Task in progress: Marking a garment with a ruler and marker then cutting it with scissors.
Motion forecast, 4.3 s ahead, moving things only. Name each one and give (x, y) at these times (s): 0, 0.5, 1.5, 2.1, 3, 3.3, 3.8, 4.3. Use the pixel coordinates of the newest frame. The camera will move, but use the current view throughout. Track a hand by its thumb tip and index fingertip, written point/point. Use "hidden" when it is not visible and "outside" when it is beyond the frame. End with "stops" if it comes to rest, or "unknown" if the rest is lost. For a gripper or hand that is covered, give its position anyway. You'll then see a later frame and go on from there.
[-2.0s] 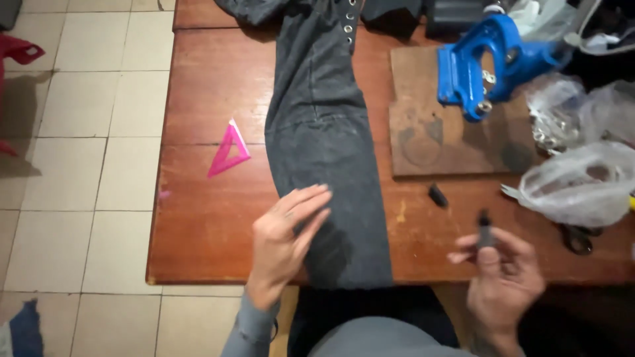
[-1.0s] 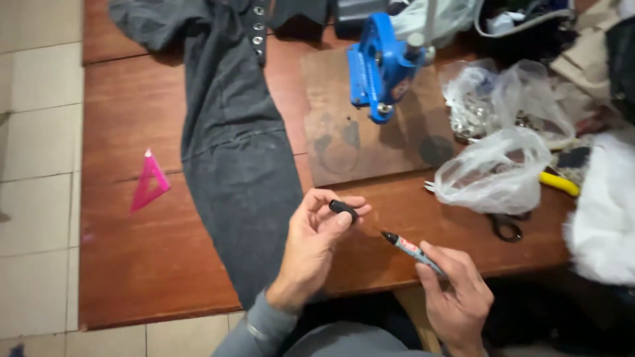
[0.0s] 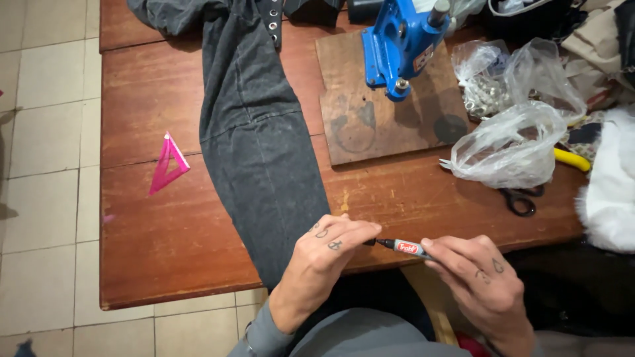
dark gray garment with eyelets: (250, 119) (250, 119) (255, 88) (240, 75) (230, 125) (233, 125) (223, 119) (225, 118)
black-handled scissors: (512, 195) (512, 195) (516, 203) (521, 197) (441, 196) (438, 214) stops
left hand: (360, 245)/(373, 226) (408, 320)/(403, 291) (253, 72)/(245, 48) (217, 101)/(216, 84) (250, 274)/(247, 268) (233, 288)/(233, 280) (264, 295)/(270, 270) (240, 268)/(240, 255)
right hand: (427, 260)/(429, 239) (396, 330)/(403, 312) (549, 202)/(557, 202) (530, 206)/(531, 183) (456, 211)/(457, 197) (273, 278)/(263, 264) (266, 273)/(260, 262) (273, 296)/(254, 283)

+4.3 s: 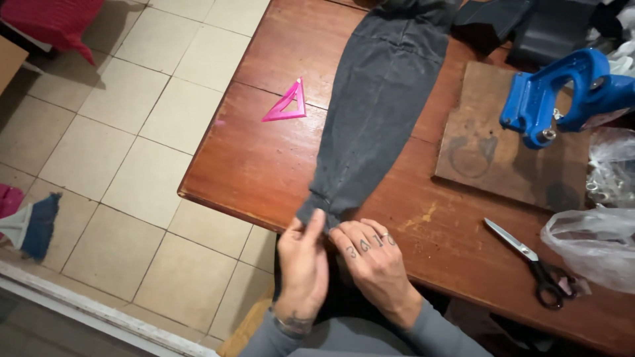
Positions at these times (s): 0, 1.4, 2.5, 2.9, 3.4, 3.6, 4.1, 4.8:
dark gray garment with eyelets: (387, 79) (398, 73) (408, 58) (393, 58) (367, 116) (374, 134) (374, 134) (371, 160)
left hand: (319, 214)/(321, 204) (345, 192)/(368, 194) (371, 129)/(385, 138) (338, 156)/(351, 152) (308, 232)/(321, 228) (315, 249)/(329, 241) (275, 221)/(282, 205) (289, 212)/(294, 193)
right hand: (342, 251)/(334, 231) (359, 222)/(357, 198) (361, 194)/(366, 183) (365, 215)/(374, 192) (367, 231)/(355, 214) (353, 272)/(351, 266) (392, 171)/(370, 157) (383, 234)/(387, 211)

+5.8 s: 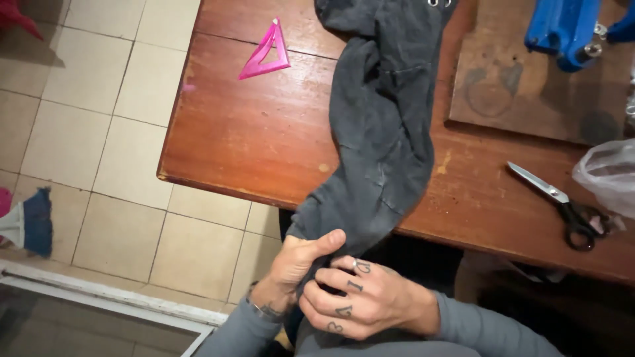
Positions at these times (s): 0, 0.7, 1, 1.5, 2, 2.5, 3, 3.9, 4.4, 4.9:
dark gray garment with eyelets: (382, 134) (376, 102) (373, 103) (372, 119) (376, 126) (371, 116) (373, 115) (375, 114) (378, 119) (365, 87)
black-handled scissors: (563, 199) (563, 199) (555, 208) (585, 229) (538, 247) (471, 207) (467, 205) (470, 206) (456, 107) (383, 29)
left hand: (336, 229)/(346, 213) (320, 172)/(322, 159) (332, 175)/(325, 155) (333, 193)/(330, 182) (356, 203)/(355, 189) (369, 195)/(355, 177) (374, 200)/(354, 172) (379, 199)/(358, 173) (359, 202)/(351, 181) (354, 160)/(349, 146)
right hand: (319, 311)/(302, 298) (568, 222)/(570, 205) (577, 244)/(590, 226) (574, 259)/(587, 249) (534, 272)/(560, 250) (526, 225)/(532, 203) (510, 204)/(533, 204) (539, 183)/(557, 197) (443, 134)/(458, 117) (393, 54)/(401, 29)

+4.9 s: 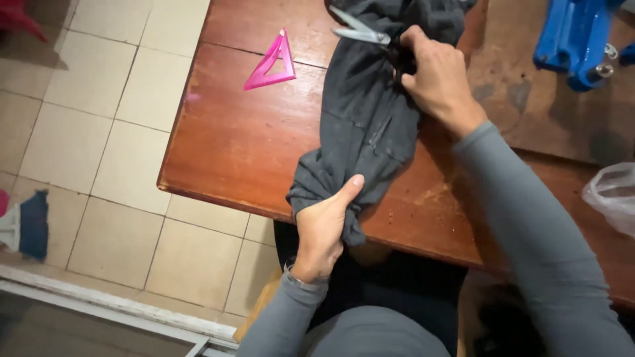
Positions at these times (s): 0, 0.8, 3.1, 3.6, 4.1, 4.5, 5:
dark gray garment with eyelets: (369, 104) (377, 105) (399, 109) (400, 109) (400, 108) (394, 106) (394, 108)
black-handled scissors: (387, 42) (489, 206) hidden hidden (484, 215) (474, 211) (472, 211)
left hand: (358, 181)/(353, 165) (346, 190)/(344, 176) (384, 203)/(368, 180) (386, 200)/(366, 181) (377, 202)/(369, 182) (376, 203)/(367, 186) (380, 203)/(365, 181)
right hand: (397, 68)/(407, 43) (512, 240)/(523, 197) unknown

